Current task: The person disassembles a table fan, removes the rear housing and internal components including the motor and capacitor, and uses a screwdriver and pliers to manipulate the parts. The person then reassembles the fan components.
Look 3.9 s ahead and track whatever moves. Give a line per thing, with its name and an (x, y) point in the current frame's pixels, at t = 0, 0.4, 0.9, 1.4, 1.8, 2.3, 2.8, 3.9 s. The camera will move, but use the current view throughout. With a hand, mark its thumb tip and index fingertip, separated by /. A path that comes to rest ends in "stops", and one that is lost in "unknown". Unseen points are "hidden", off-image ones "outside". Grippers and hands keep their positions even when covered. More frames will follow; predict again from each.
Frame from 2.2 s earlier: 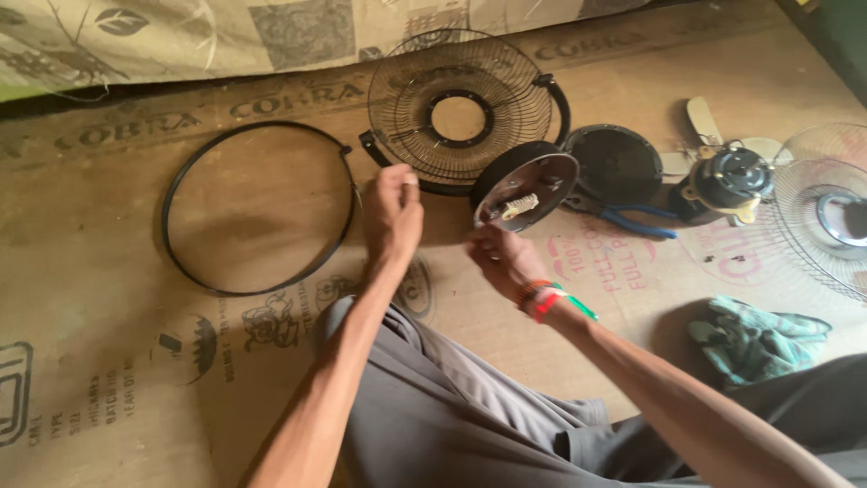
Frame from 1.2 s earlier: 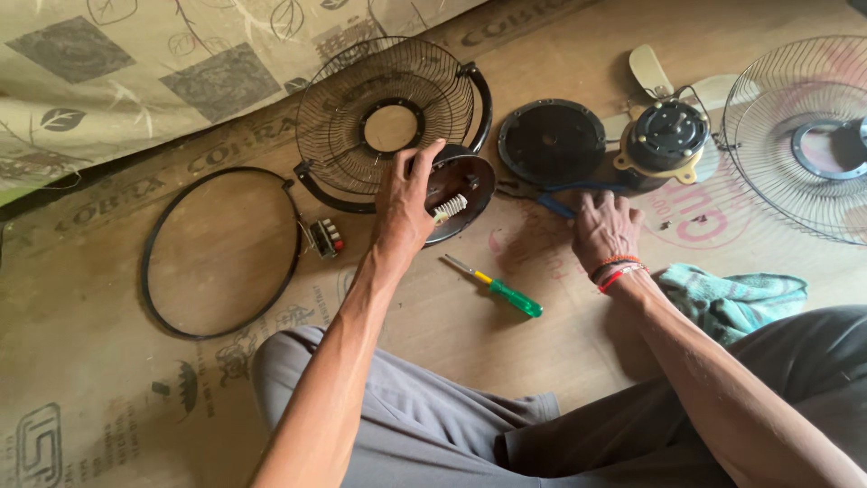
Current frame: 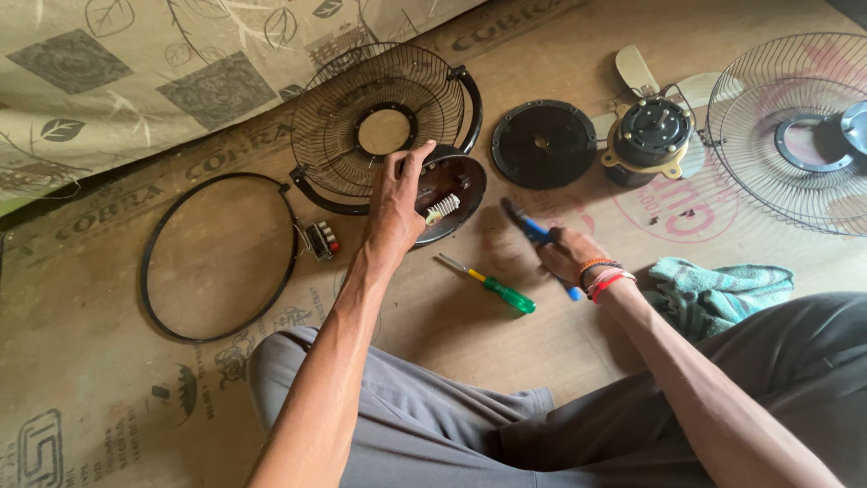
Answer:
blue-handled pliers: (540, 237) (472, 269) (461, 266) (462, 265) (462, 263) (468, 254) (536, 238) (536, 243)
right hand: (538, 245)/(544, 251) (480, 270)/(473, 286) (470, 263)/(460, 280) (472, 262)/(460, 277) (466, 260)/(462, 277) (474, 273)/(491, 250) (529, 260)/(541, 230) (444, 221)/(450, 222)

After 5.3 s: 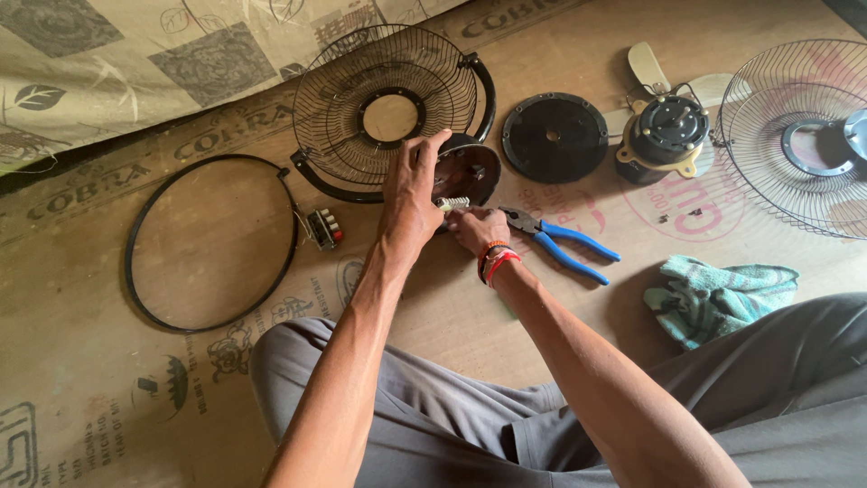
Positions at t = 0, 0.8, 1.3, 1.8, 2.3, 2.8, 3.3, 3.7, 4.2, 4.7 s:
left hand: (434, 205)/(446, 131) (435, 206)/(446, 132) (437, 205)/(446, 130) (440, 204)/(446, 130) (436, 202)/(447, 130) (434, 220)/(441, 188) (442, 205)/(440, 204) stops

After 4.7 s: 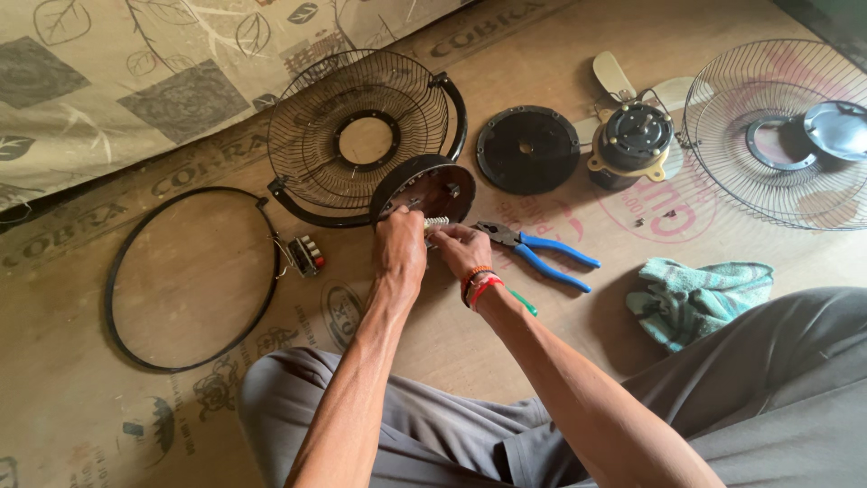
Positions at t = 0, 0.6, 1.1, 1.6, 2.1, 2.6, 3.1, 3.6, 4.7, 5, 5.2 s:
left hand: (414, 222)/(414, 225) (413, 229)/(415, 213) (416, 223)/(415, 209) (413, 207)/(402, 199) (415, 207)/(402, 199) (419, 207)/(400, 198) (416, 208)/(400, 199) (417, 207)/(398, 198) (422, 218)/(403, 197) (409, 242)/(415, 210) (407, 242)/(415, 211)
right hand: (434, 232)/(432, 233) (430, 232)/(436, 231) (429, 231)/(435, 231) (433, 233)/(435, 232) (436, 231)/(435, 231) (436, 230)/(437, 230) (438, 231)/(439, 231) (433, 233)/(439, 231) (434, 234)/(437, 234) (442, 230)/(449, 222) (437, 221)/(437, 212)

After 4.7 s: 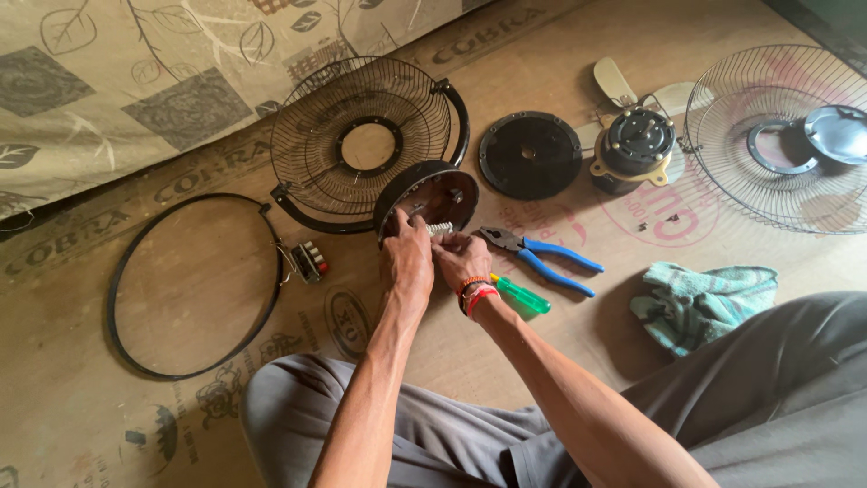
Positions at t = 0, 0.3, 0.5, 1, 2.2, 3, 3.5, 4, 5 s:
small white ribbed fan component: (439, 229) (432, 226) (426, 230) (428, 233) (433, 257) (376, 285) (368, 284) (372, 282) hidden
left hand: (420, 226)/(402, 205) (408, 250)/(413, 218) (406, 250)/(413, 219) (405, 248)/(417, 223) (427, 265)/(426, 244) (370, 278)/(367, 268) (362, 275)/(360, 264) (359, 259)/(357, 259) (400, 253)/(371, 236)
right hand: (433, 242)/(436, 242) (441, 237)/(448, 230) (436, 229)/(435, 220) (451, 234)/(440, 224) (462, 255)/(457, 242) (443, 235)/(431, 229) (400, 288)/(400, 279) (380, 275)/(380, 268) (497, 259)/(493, 247)

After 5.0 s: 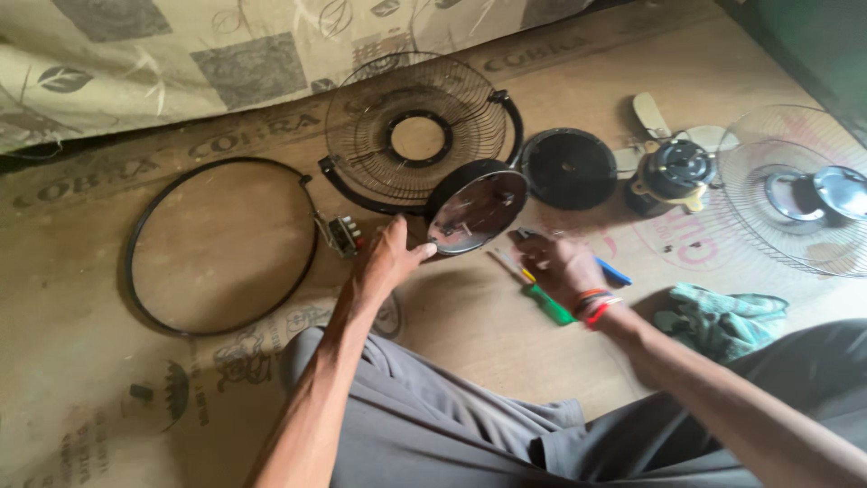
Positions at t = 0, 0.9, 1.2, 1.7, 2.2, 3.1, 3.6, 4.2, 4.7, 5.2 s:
round black fan base housing: (477, 207) (461, 177) stops
blue-handled pliers: (569, 258) (570, 262) (597, 257) (606, 249) (615, 240) stops
green-handled screwdriver: (534, 289) (534, 289) (534, 289) (534, 289) (534, 289) (534, 289) (534, 289) (534, 289) (592, 252) (720, 186)
black fan motor: (671, 178) (671, 178) (671, 178) (679, 174) (657, 169) (529, 255) (500, 268) (511, 261) (547, 236) (570, 243)
left hand: (431, 246)/(403, 226) (467, 236)/(443, 226) (571, 247)/(557, 217) (676, 217)/(681, 146) (639, 184)/(609, 138) (491, 258)/(468, 219) (483, 248)/(435, 219) (503, 302)/(500, 235) (536, 270)/(502, 210) (550, 275)/(545, 203)
right hand: (525, 262)/(522, 251) (560, 297)/(573, 262) (593, 286)/(608, 259) (590, 257)/(601, 237) (576, 285)/(602, 250) (562, 282)/(577, 270) (559, 277)/(572, 243) (591, 266)/(603, 235) (585, 271)/(582, 257) (679, 181)/(688, 158)

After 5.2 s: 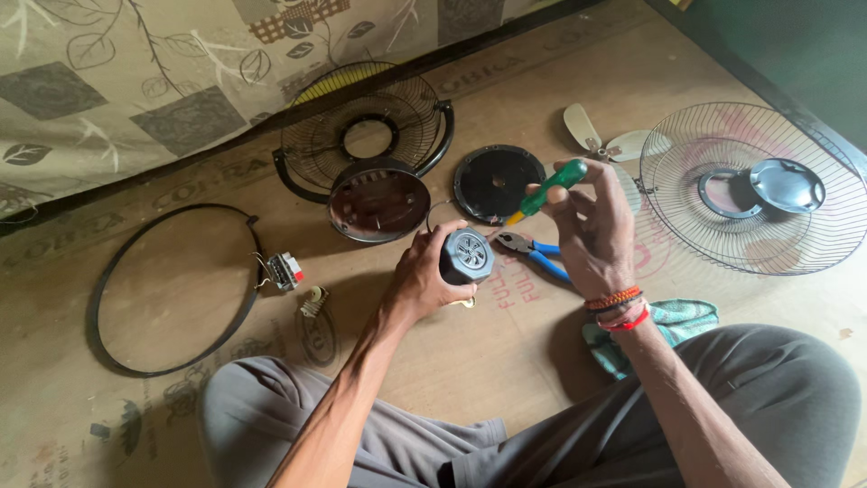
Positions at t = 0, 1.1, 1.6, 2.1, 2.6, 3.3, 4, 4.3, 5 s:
green-handled screwdriver: (530, 205) (506, 202) (461, 212) (404, 228) (380, 236) (373, 226) (341, 235) (329, 244) (346, 229)
black fan motor: (463, 260) (462, 255) (457, 254) (448, 253) (435, 252) stops
left hand: (474, 290)/(463, 220) (473, 286)/(455, 217) (470, 284)/(449, 217) (466, 281)/(438, 215) (455, 275)/(423, 215) (461, 278)/(429, 216) stops
right hand: (552, 193)/(560, 170) (529, 198)/(554, 159) (506, 198)/(520, 157) (492, 207)/(482, 158) (488, 196)/(469, 157) (468, 182)/(457, 141) (438, 200)/(432, 161) (435, 209)/(426, 170) (446, 191)/(419, 146)

